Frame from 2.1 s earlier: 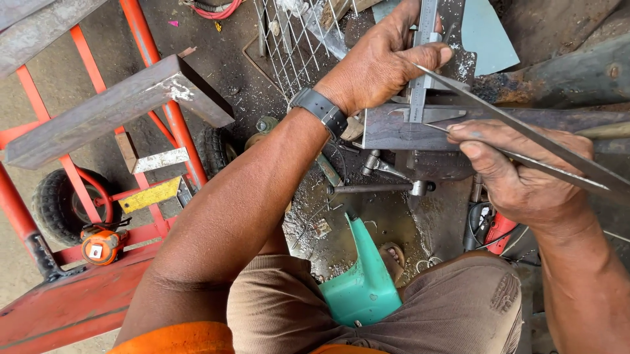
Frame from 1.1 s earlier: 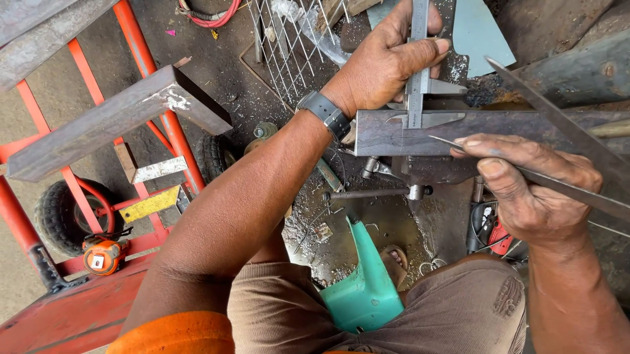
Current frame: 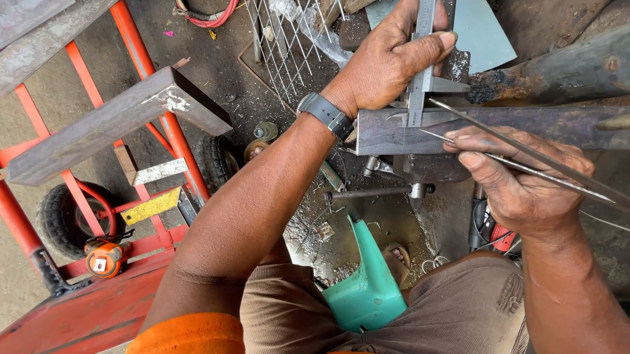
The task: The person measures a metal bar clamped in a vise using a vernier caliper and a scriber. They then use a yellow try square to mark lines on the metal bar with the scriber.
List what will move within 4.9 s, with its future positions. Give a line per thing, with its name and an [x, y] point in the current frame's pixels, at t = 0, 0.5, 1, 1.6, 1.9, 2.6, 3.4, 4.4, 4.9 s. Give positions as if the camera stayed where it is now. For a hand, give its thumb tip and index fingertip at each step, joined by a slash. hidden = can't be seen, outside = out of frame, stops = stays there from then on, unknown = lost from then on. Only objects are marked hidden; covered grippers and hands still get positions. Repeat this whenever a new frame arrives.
steel divider scriber: [546, 170] [547, 172] [546, 171] [537, 167] [534, 168] [520, 171] [520, 162] [547, 177] [617, 292]
left hand: [451, 38]/[441, 34] [453, 38]/[451, 36] [448, 44]/[442, 37] [447, 44]/[441, 37] [448, 46]/[443, 41] [449, 44]/[439, 38] [447, 45]/[441, 39] [447, 47]/[437, 42] [467, 13]/outside
right hand: [467, 143]/[459, 140] [465, 147]/[459, 144] [466, 145]/[455, 143] [462, 140]/[452, 138] [460, 145]/[451, 136] [443, 138]/[437, 130] [449, 140]/[442, 135] [473, 143]/[468, 140] [555, 228]/[560, 222]

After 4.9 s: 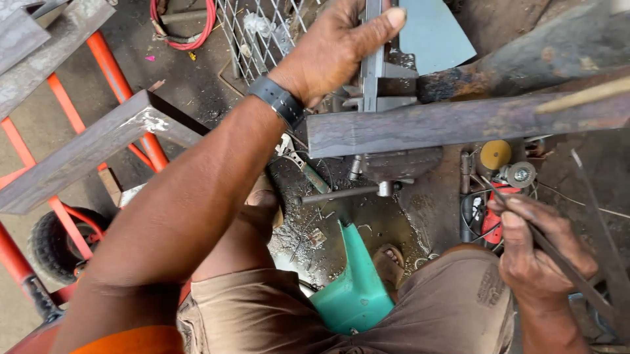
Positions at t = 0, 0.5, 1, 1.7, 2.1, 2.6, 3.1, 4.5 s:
silver vernier caliper: [372, 57] [425, 57] [419, 63] [429, 60] [429, 60] [429, 60] [429, 62] [430, 71]
steel divider scriber: [571, 267] [560, 286] [559, 287] [565, 278] [583, 256] [552, 190] [534, 175] [562, 155]
left hand: [398, 18]/outside [455, 34]/[440, 20] [437, 54]/[430, 35] [447, 56]/[440, 38] [444, 61]/[443, 34] [445, 62]/[445, 37] [446, 63]/[447, 39] [448, 60]/[432, 51]
right hand: [511, 211]/[516, 205] [503, 234]/[505, 228] [488, 229]/[489, 222] [483, 216]/[491, 206] [499, 189]/[506, 175] [473, 148]/[464, 144] [460, 139]/[453, 135] [473, 133]/[469, 129]

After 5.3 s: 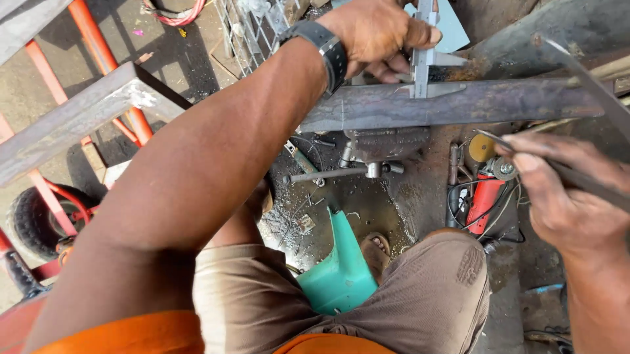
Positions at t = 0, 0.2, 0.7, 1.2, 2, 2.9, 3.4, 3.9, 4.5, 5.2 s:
silver vernier caliper: [422, 51] [400, 44] [5, 177] [132, 191] [155, 164] [140, 173] stops
steel divider scriber: [581, 179] [603, 262] outside [479, 349] [446, 329] [463, 344] [473, 351] outside [504, 262] [486, 214]
yellow try square: hidden hidden [98, 231] [98, 231] [98, 231] [114, 237] [60, 236] hidden [310, 183] [368, 73]
left hand: [438, 36]/[427, 40] [415, 23]/[411, 35] [22, 148]/[48, 134] [120, 203]/[128, 193] [128, 180]/[118, 168] [137, 223]/[139, 227] [106, 210]/[96, 189] [148, 244]/[184, 289] [304, 198]/[308, 200] [307, 165]/[315, 178]
right hand: [520, 154]/[516, 139] [533, 225]/[534, 209] [473, 320]/[473, 301] [427, 320]/[428, 312] [400, 310]/[400, 298] [406, 312]/[405, 298] [411, 313]/[408, 297] [412, 302]/[408, 267] [432, 207]/[442, 199] [471, 196]/[473, 185]

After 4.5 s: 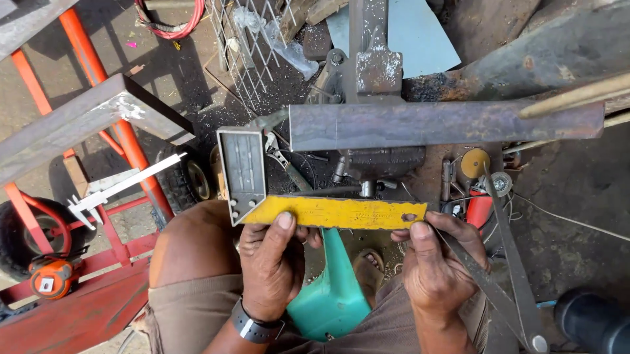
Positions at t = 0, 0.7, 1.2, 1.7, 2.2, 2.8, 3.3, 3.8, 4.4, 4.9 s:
steel divider scriber: [494, 287] [476, 237] [441, 219] [441, 208] [439, 207] [436, 204] [433, 207] stops
yellow try square: [290, 209] [348, 101] [319, 127] [319, 123] [314, 127] [316, 122] [307, 135] stops
left hand: [288, 218]/[293, 220] [292, 183]/[300, 197] [300, 170]/[306, 179] [305, 166]/[308, 173] [306, 168]/[312, 176] [305, 166]/[308, 166] [308, 164]/[314, 165] [306, 162]/[315, 164] [307, 158]/[317, 164] [307, 157]/[320, 167]
right hand: [421, 228]/[432, 220] [461, 218]/[462, 207] [415, 190]/[445, 187] [418, 181]/[447, 176] [419, 180]/[446, 175] [418, 176]/[443, 174] [419, 179]/[440, 170] [420, 179]/[444, 173] stops

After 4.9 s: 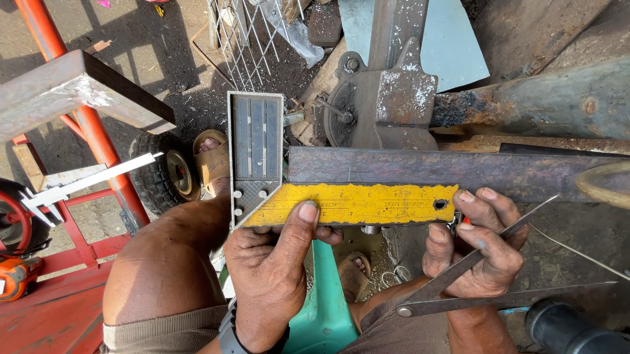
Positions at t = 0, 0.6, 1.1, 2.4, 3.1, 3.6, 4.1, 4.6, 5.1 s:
steel divider scriber: [453, 272] [451, 275] [449, 274] [428, 285] [413, 283] [414, 295] [413, 301] [417, 310] [433, 317]
left hand: [309, 208]/[324, 215] [310, 204]/[316, 205] [304, 208]/[302, 197] [314, 202]/[317, 200] [366, 310]/[375, 289] [393, 229]/[388, 246] [380, 278]/[353, 264] [393, 257]/[410, 224] [400, 250]/[414, 223]
right hand: [439, 234]/[468, 234] [430, 233]/[464, 234] [423, 231]/[456, 234] [389, 239]/[412, 241] [397, 226]/[414, 234] [410, 227]/[414, 233] [424, 229]/[417, 232] [419, 228]/[418, 232] [429, 219]/[427, 237]

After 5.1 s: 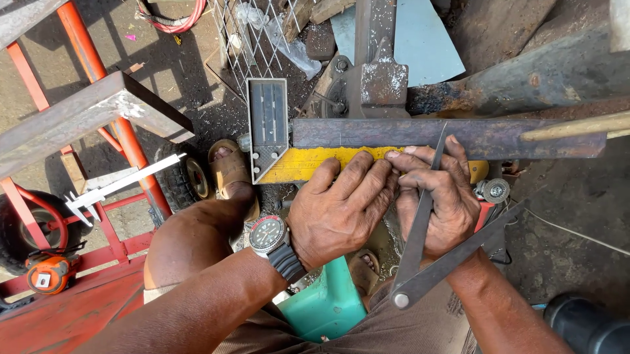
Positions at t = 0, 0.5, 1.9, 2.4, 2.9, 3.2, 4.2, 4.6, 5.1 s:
steel divider scriber: [415, 251] [540, 290] [518, 108] [494, 104] [507, 130] [569, 129] [498, 116] [538, 127] [584, 138]
right hand: [407, 173]/[406, 186] [521, 247]/[502, 177] [393, 131]/[382, 129] [384, 127]/[374, 126] [389, 139]/[383, 133] [451, 134]/[444, 131] [385, 136]/[374, 132] [434, 136]/[425, 135] [456, 142]/[443, 135]

